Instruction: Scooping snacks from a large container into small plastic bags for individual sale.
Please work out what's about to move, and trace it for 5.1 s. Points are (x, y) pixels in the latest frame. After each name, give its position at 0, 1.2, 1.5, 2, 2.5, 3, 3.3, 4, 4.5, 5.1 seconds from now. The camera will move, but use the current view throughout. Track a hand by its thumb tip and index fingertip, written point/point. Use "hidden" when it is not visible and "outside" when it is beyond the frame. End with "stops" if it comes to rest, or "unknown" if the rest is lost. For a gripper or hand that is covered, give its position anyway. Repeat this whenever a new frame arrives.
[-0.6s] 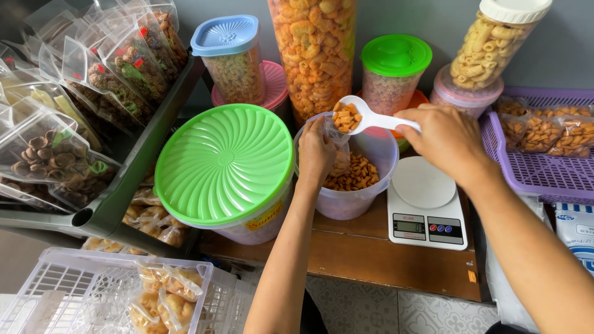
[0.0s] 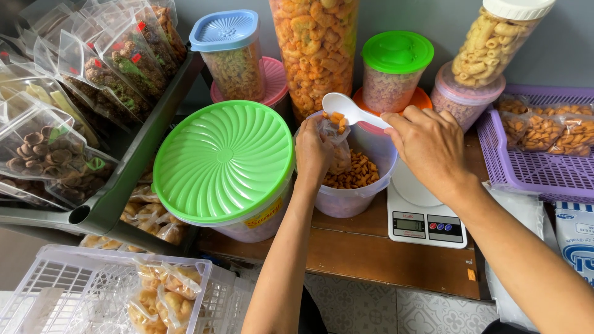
white plastic scoop: (356, 113) (367, 174) (367, 174) (367, 174) (367, 174) (367, 174) (354, 181) (364, 169) (346, 171) (366, 163)
small clear plastic snack bag: (337, 147) (336, 148) (339, 146) (342, 148) (350, 141) (348, 141) (344, 137) (337, 132) (341, 137) (341, 135)
left hand: (319, 136)/(320, 119) (319, 141)/(320, 122) (327, 138)/(331, 119) (321, 130)/(328, 122) (322, 117)/(324, 108) (333, 107)/(326, 104) (325, 114)/(330, 113) (325, 107)/(320, 87) (333, 121)/(326, 101) (333, 129)/(329, 105)
right hand: (389, 130)/(386, 119) (343, 135)/(346, 124) (336, 133)/(346, 130) (353, 122)/(353, 124) (362, 111)/(363, 109) (365, 109)/(367, 107) (344, 162)/(353, 169) (374, 158)/(375, 162) (358, 172)/(364, 167) (390, 159)/(386, 151)

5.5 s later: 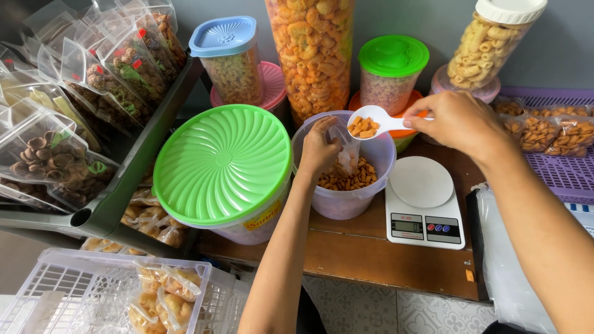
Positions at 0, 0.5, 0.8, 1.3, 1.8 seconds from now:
white plastic scoop: (386, 123) (356, 119) (379, 114) (368, 168) (375, 165)
left hand: (335, 140)/(337, 119) (334, 139)/(329, 122) (327, 139)/(326, 122) (332, 124)/(340, 103) (324, 115)/(333, 112)
right hand: (408, 123)/(408, 120) (377, 124)/(375, 122) (401, 117)/(401, 123) (371, 145)/(370, 146) (364, 115)/(364, 110)

